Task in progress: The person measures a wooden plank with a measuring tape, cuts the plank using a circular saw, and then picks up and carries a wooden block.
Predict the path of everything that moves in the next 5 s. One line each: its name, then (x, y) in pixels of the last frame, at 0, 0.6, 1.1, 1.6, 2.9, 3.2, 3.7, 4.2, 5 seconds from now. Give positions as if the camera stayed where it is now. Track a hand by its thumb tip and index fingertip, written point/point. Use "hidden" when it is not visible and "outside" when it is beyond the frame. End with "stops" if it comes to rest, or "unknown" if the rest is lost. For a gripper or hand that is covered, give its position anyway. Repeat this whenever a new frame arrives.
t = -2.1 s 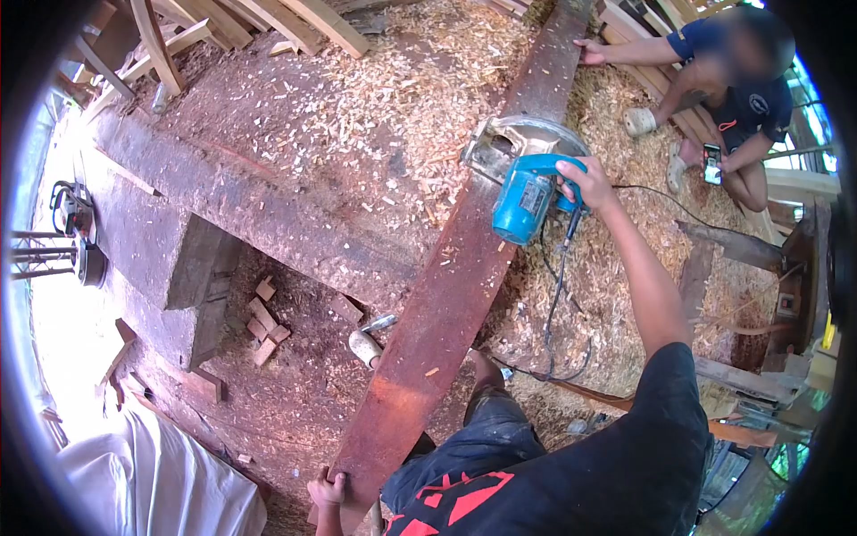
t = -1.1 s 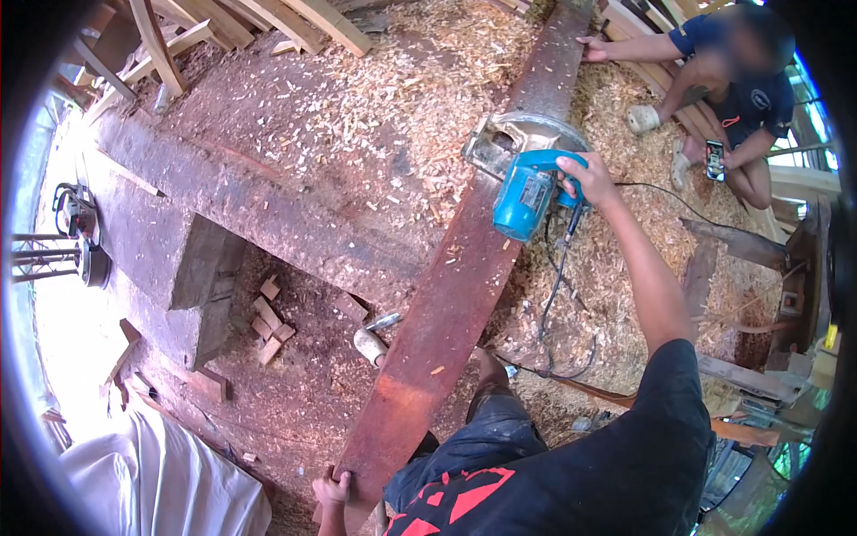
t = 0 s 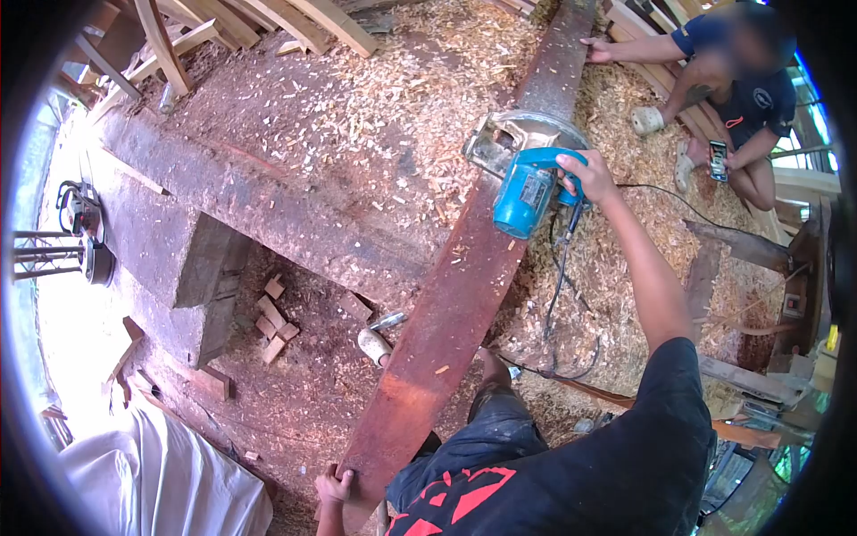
blue circular saw: (528, 172) (525, 169) (525, 167) (524, 166) (524, 163) (524, 164) (523, 162) (519, 157) (419, 127)
reddish-brown wooden plank: (445, 315) (445, 317) (446, 317) (446, 316) (442, 317) (441, 319) (440, 317) (439, 319) (434, 337)
left hand: (355, 472)/(336, 465) (354, 471)/(336, 466) (353, 470)/(338, 468) (352, 469)/(337, 467) (338, 463)/(323, 462) (339, 464)/(323, 459) (339, 463)/(323, 459) (338, 462)/(322, 455) (335, 457)/(317, 452)
right hand: (560, 158)/(565, 175) (557, 155)/(563, 173) (555, 154)/(561, 173) (554, 154)/(561, 171) (554, 152)/(560, 171) (554, 153)/(554, 168) (551, 150)/(556, 168) (542, 146)/(550, 164) (446, 135)/(474, 126)

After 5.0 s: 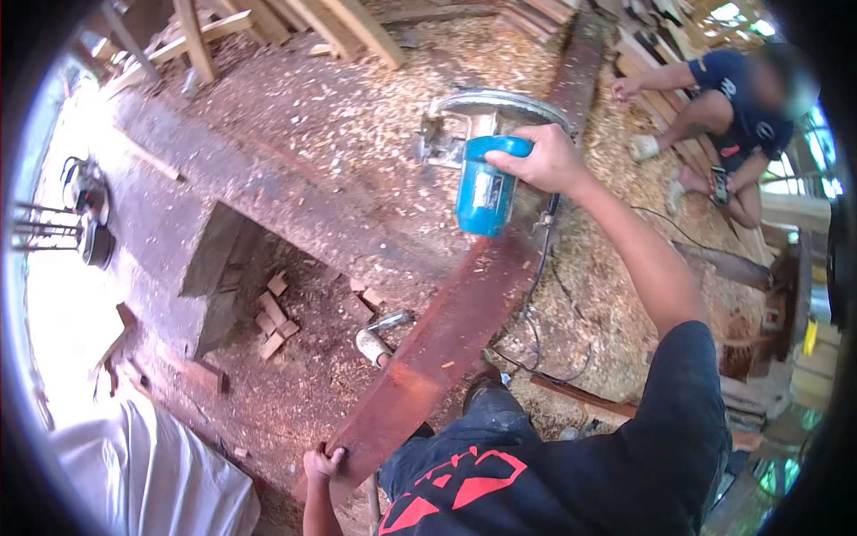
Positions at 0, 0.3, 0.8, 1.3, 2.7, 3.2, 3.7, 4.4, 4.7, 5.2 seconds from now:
blue circular saw: (491, 157) (612, 240) (664, 319) (643, 315) (629, 318) stops
reddish-brown wooden plank: (442, 338) (445, 330) (430, 313) (436, 327) (467, 284) (483, 246) (495, 245) (543, 163) (569, 114) (569, 114)
left hand: (345, 451)/(324, 446) (342, 450)/(326, 449) (355, 465)/(341, 463) (388, 485)/(378, 488) (404, 429)/(383, 441) (412, 379)/(388, 379) (369, 456)/(386, 445) (541, 290)/(530, 271) (586, 169)/(543, 157) (441, 409)/(436, 397)
right hand: (497, 161)/(514, 155) (627, 237)/(635, 236) (665, 325)/(668, 310) (620, 324)/(621, 317) (485, 349)/(475, 344) (504, 331)/(507, 333) (455, 395)/(444, 385) (578, 247)/(558, 248) (609, 195)/(603, 190) (418, 416)/(421, 410)

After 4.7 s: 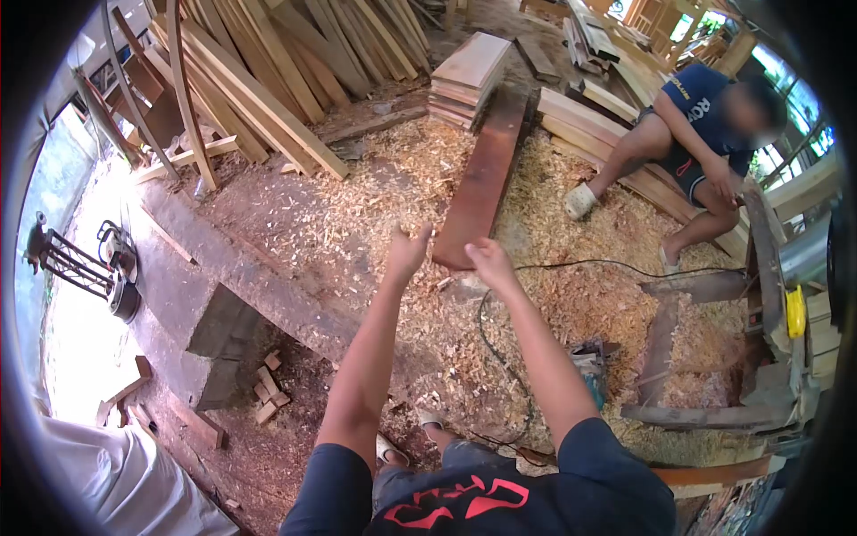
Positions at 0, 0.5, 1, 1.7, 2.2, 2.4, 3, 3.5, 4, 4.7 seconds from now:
left hand: (431, 232)/(407, 232) (354, 446)/(355, 438) outside (176, 505)/(185, 511) (160, 495)/(166, 502) (141, 484)/(146, 491) (100, 432)/(105, 438) (99, 419)/(104, 427) (86, 402)/(91, 406) (99, 378)/(102, 378)
right hand: (469, 249)/(477, 247) (334, 448)/(341, 447) (317, 418)/(329, 416) (168, 410)/(174, 406) (160, 417)/(165, 419) (150, 419)/(155, 421) (116, 362)/(120, 364) (84, 343)/(87, 343) (77, 337)/(80, 335) (99, 384)/(101, 383)

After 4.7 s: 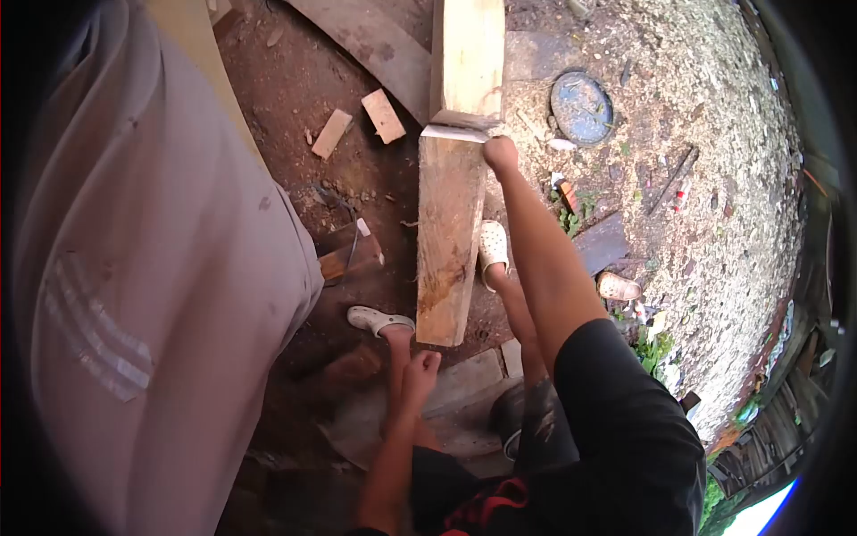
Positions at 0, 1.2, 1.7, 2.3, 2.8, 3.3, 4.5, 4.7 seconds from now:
thick pale wooden block: (449, 234) (453, 237) (454, 316) (442, 388) (403, 369) (401, 390) (430, 424) (419, 464)
left hand: (435, 357)/(432, 360) (431, 147)/(422, 151) (411, 385)/(397, 363) (389, 477)/(380, 459) (358, 461)/(352, 448) (380, 430)/(376, 422) (422, 458)/(430, 450) (438, 512)/(443, 505)
right hand: (491, 145)/(492, 147) (481, 150)/(475, 154) (501, 315)/(506, 285) (398, 436)/(412, 417) (335, 407)/(357, 384) (325, 334)/(359, 295) (304, 448)/(332, 422) (279, 510)/(300, 489)

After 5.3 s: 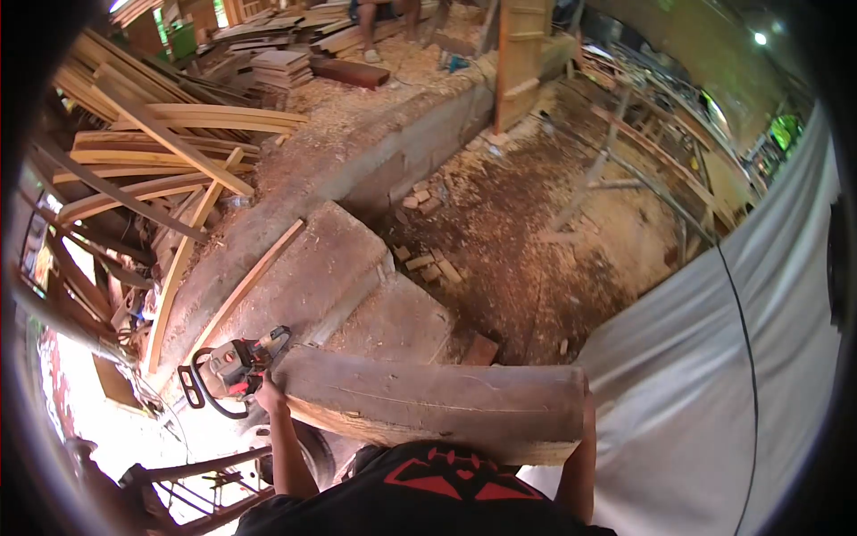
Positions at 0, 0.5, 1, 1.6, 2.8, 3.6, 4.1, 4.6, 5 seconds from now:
thick pale wooden block: (431, 405) (533, 268) (533, 174) (512, 116) (440, 90) (425, 78) (432, 63) stops
left hand: (267, 370)/(269, 378) (343, 325)/(351, 336) (398, 170)/(405, 193) (415, 90)/(412, 112) (378, 88)/(373, 98) (447, 89)/(449, 101) (457, 73)/(454, 83) (456, 78)/(454, 89) (457, 80)/(455, 90)
right hand: (584, 380)/(564, 382) (635, 206)/(619, 215) (625, 165)/(614, 171) (591, 129)/(583, 134) (502, 89)/(496, 93) (483, 100)/(487, 107) (519, 119)/(524, 125) (504, 112)/(508, 118) (510, 116)/(513, 123)

